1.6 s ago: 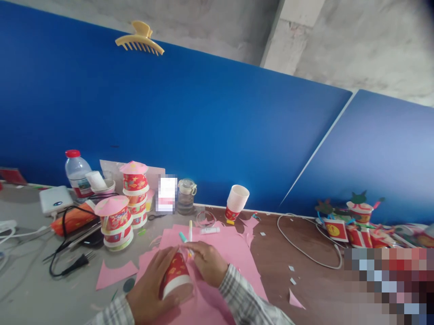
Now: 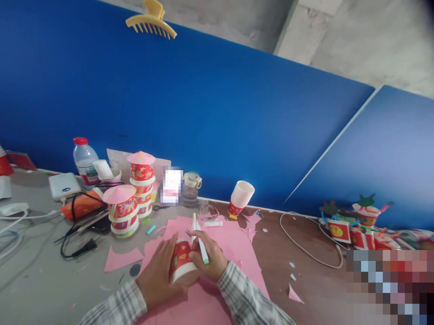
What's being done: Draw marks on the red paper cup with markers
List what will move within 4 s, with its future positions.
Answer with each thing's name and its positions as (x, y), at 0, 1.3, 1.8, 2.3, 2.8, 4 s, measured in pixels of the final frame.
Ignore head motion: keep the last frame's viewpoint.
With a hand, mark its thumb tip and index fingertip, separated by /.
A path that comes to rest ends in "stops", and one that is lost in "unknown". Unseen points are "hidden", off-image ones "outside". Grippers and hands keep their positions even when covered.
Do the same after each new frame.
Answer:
white marker with green end: (202, 247) (199, 262) (203, 258) (212, 241) (208, 244) (208, 248)
left hand: (187, 287)/(176, 236) (189, 276)/(175, 232) (188, 269)/(172, 229) (188, 272)/(173, 233) (189, 275)/(174, 235) (188, 276)/(178, 237)
right hand: (193, 252)/(191, 235) (189, 274)/(190, 251) (196, 261)/(196, 244) (207, 240)/(206, 242) (206, 242)/(203, 250) (201, 245)/(200, 254)

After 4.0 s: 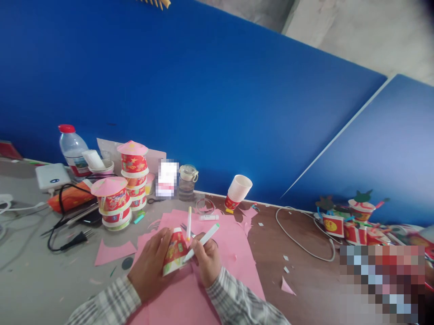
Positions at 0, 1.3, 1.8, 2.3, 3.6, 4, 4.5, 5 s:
white marker with green end: (201, 243) (206, 238) (207, 237) (204, 255) (204, 242) (200, 244) stops
right hand: (195, 240)/(194, 248) (199, 235)/(199, 243) (204, 231)/(200, 241) (192, 246)/(188, 245) (201, 240)/(190, 246) (197, 241)/(192, 251) stops

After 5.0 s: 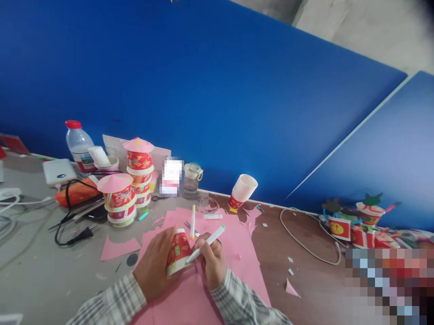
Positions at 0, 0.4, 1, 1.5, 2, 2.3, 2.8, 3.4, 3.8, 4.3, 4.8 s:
white marker with green end: (206, 244) (207, 241) (207, 243) (209, 241) (206, 244) (208, 244) (208, 243) (207, 243) (208, 244) (209, 243) (214, 238)
right hand: (201, 240)/(198, 251) (203, 237)/(199, 248) (203, 237)/(201, 248) (204, 236)/(202, 247) (202, 239)/(202, 247) (202, 239)/(202, 248) (203, 238)/(203, 247) (202, 239)/(202, 247) (203, 239)/(203, 248) (205, 238)/(203, 248) (210, 234)/(203, 228)

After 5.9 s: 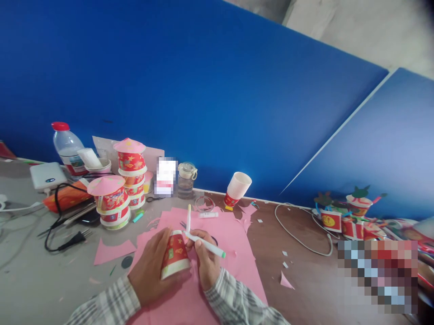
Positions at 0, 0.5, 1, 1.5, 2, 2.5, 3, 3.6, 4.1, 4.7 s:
left hand: (183, 275)/(171, 230) (183, 263)/(172, 226) (180, 268)/(170, 231) (184, 268)/(173, 229) stops
right hand: (199, 240)/(192, 234) (198, 238)/(192, 233) (198, 241)/(189, 239) (200, 241)/(192, 250) (199, 242)/(191, 251) (198, 243)/(192, 254) (198, 241)/(190, 250) (197, 242)/(190, 253) (195, 241)/(190, 251) (197, 242)/(192, 254)

